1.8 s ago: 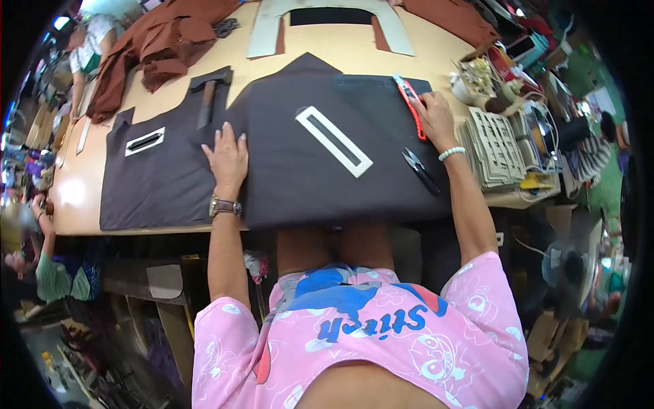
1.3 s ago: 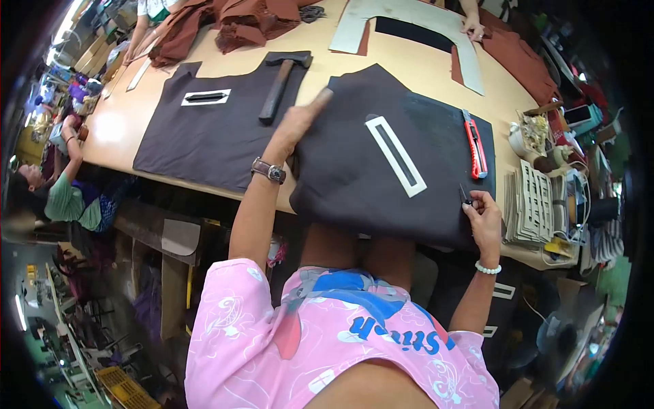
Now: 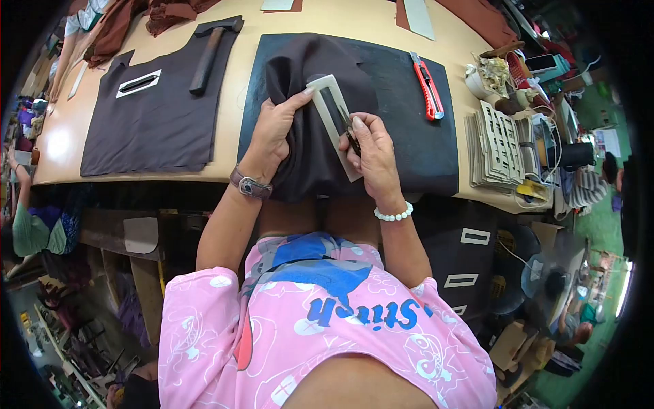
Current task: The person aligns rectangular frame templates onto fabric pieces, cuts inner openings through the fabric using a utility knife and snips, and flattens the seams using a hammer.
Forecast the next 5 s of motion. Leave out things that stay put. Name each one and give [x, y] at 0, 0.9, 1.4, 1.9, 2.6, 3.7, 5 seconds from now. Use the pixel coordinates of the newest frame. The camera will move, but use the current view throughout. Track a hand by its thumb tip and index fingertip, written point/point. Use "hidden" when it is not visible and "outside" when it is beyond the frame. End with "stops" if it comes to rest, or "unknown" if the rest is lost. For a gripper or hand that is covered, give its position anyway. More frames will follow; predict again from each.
dark fabric panel with white rectangular frame: [317, 118] [332, 121] [342, 116] [353, 119] [365, 119] [378, 119] [287, 153]
black thread snips: [349, 133] [353, 135] [357, 147] [374, 153] [390, 152] [423, 160] [374, 164]
left hand: [311, 89]/[307, 88] [334, 100]/[335, 100] [337, 101]/[340, 99] [354, 116]/[355, 122] [365, 120]/[367, 114] [380, 127]/[385, 119] [317, 174]/[335, 133]
right hand: [357, 118]/[349, 120] [361, 118]/[364, 120] [367, 135]/[363, 141] [384, 137]/[379, 143] [390, 143]/[391, 145] [400, 146]/[397, 129] [351, 164]/[351, 152]

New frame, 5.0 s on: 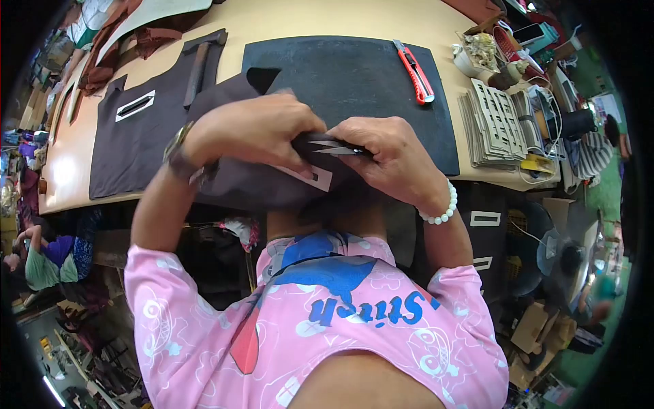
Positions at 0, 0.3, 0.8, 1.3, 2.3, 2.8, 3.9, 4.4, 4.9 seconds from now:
dark fabric panel with white rectangular frame: [276, 153] [159, 123] [282, 102] [303, 123] [300, 117] [305, 108] [312, 119] [309, 120] [298, 115]
black thread snips: [342, 149] [422, 87] [353, 131] [355, 134] [350, 133] [353, 141] [360, 141] [384, 134] [408, 128]
left hand: [306, 170]/[320, 128] [128, 94]/[126, 85] [303, 81]/[309, 79] [326, 97]/[331, 93] [325, 99]/[331, 103] [336, 114]/[342, 125] [347, 120]/[347, 112] [325, 109]/[330, 106] [317, 113]/[321, 107]
right hand: [337, 155]/[336, 144] [424, 92]/[413, 89] [357, 115]/[339, 113] [365, 118]/[356, 125] [360, 125]/[356, 131] [365, 130]/[358, 135] [367, 132]/[372, 136] [381, 124]/[384, 124] [339, 123]/[338, 107]

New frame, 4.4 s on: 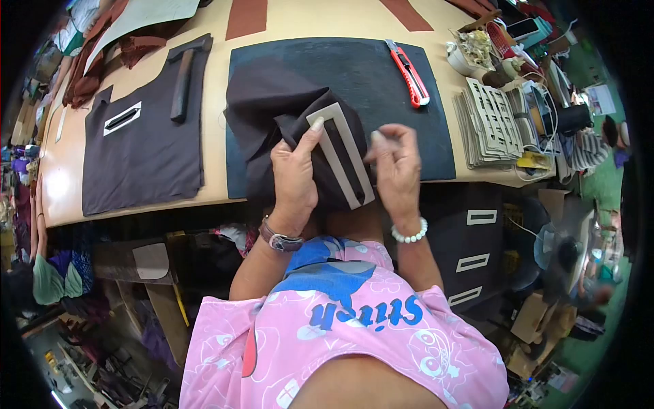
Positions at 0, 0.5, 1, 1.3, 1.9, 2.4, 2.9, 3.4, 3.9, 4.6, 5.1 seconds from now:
dark fabric panel with white rectangular frame: [301, 133] [290, 129] [289, 136] [276, 137] [281, 152] [283, 159] [291, 161] [289, 163] [279, 157] [270, 159] [267, 159]
black thread snips: [387, 144] [410, 137] stops
left hand: [318, 122]/[323, 117] [310, 126]/[314, 119] [313, 141]/[320, 134] [292, 128]/[297, 119] [145, 190]/[119, 192] [330, 150]/[333, 143] [316, 156]/[323, 145] [317, 156]/[323, 148] [284, 155]/[281, 148] [274, 158]/[265, 139] [276, 162]/[263, 151]
right hand: [377, 134]/[380, 133] [333, 136]/[332, 120] [315, 120]/[323, 117] [323, 116]/[327, 105] [372, 150]/[362, 122] [358, 151]/[352, 125] [367, 157]/[360, 143] [353, 145]/[356, 115] [318, 146]/[325, 108] [285, 152]/[290, 109] [267, 131]/[271, 100]

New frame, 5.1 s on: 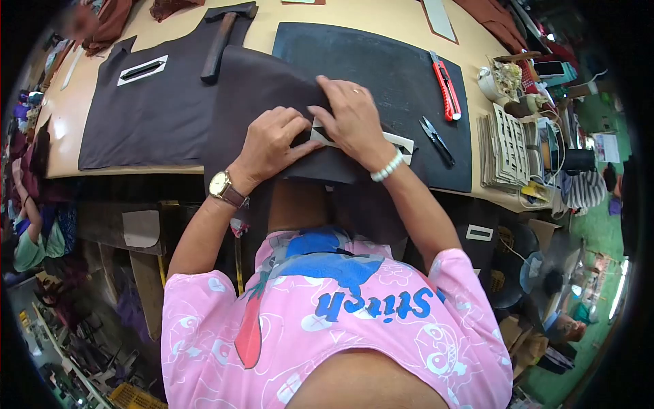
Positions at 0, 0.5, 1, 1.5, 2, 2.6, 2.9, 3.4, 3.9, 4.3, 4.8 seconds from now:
dark fabric panel with white rectangular frame: [307, 138] [273, 47] [363, 99] [371, 113] [377, 113] [369, 113] [363, 113] [360, 119] stops
left hand: [314, 143]/[304, 129] [349, 77]/[332, 33] [373, 137]/[387, 110] [375, 141]/[375, 123] [369, 146]/[373, 138] [335, 159]/[336, 152] [322, 161]/[322, 154] [316, 164]/[311, 155] [312, 166]/[305, 161] [317, 169]/[307, 154] [283, 60]/[283, 55]
right hand: [311, 110]/[321, 81] [406, 1]/outside [515, 132]/[534, 129] [398, 140]/[394, 124] [400, 148]/[394, 137] [385, 136]/[391, 104] [365, 141]/[370, 103] [338, 148]/[346, 110] [320, 153]/[330, 114] [328, 158]/[335, 117] [318, 62]/[328, 29]

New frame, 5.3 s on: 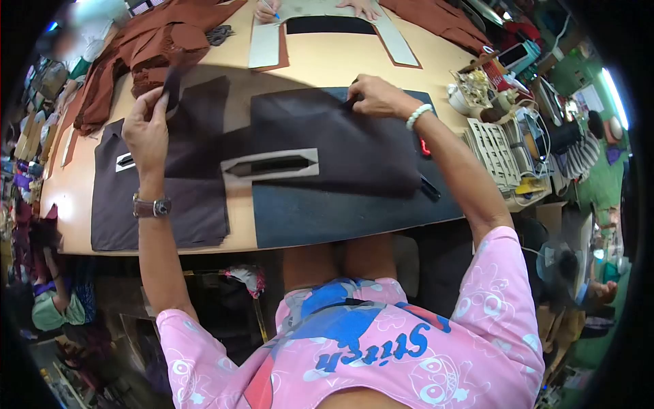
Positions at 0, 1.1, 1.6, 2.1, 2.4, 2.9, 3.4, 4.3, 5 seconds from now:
dark fabric panel with white rectangular frame: [281, 138] [197, 163] [196, 132] [197, 113] [197, 104] [151, 74] [155, 163] [161, 184] [150, 184]
left hand: [161, 94]/[162, 88] [162, 9]/[164, 4] unknown
right hand: [358, 106]/[351, 99] [124, 64]/[156, 29] unknown

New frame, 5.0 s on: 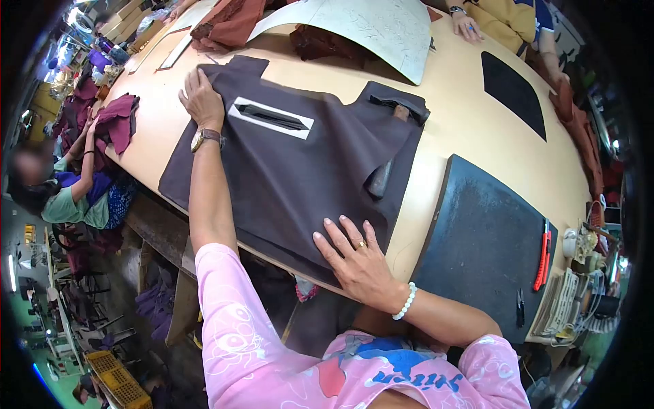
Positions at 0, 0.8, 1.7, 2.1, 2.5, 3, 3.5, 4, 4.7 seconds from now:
dark fabric panel with white rectangular frame: [291, 174] [287, 175] [289, 174] [290, 192] [294, 189] [298, 191] [293, 180] [300, 175] [298, 181]
hammer with wooden handle: [389, 146] [389, 146] [389, 146] [389, 146] [389, 146] [389, 146] [423, 136] [398, 157] [397, 154]
left hand: [209, 88]/[204, 72] [257, 84]/[240, 77] [259, 66]/[248, 54] [334, 152]/[323, 122] [332, 158]/[326, 127] [369, 160]/[361, 133] [372, 161]/[372, 135] [371, 169]/[372, 142] [367, 199]/[365, 167]
right hand: [332, 270]/[320, 233] [322, 279]/[314, 248] [340, 257]/[353, 210] [362, 191]/[389, 157] [373, 174]/[368, 122] [402, 145]/[404, 94] [414, 119]/[436, 111] [394, 141]/[397, 119] [386, 147]/[405, 127]

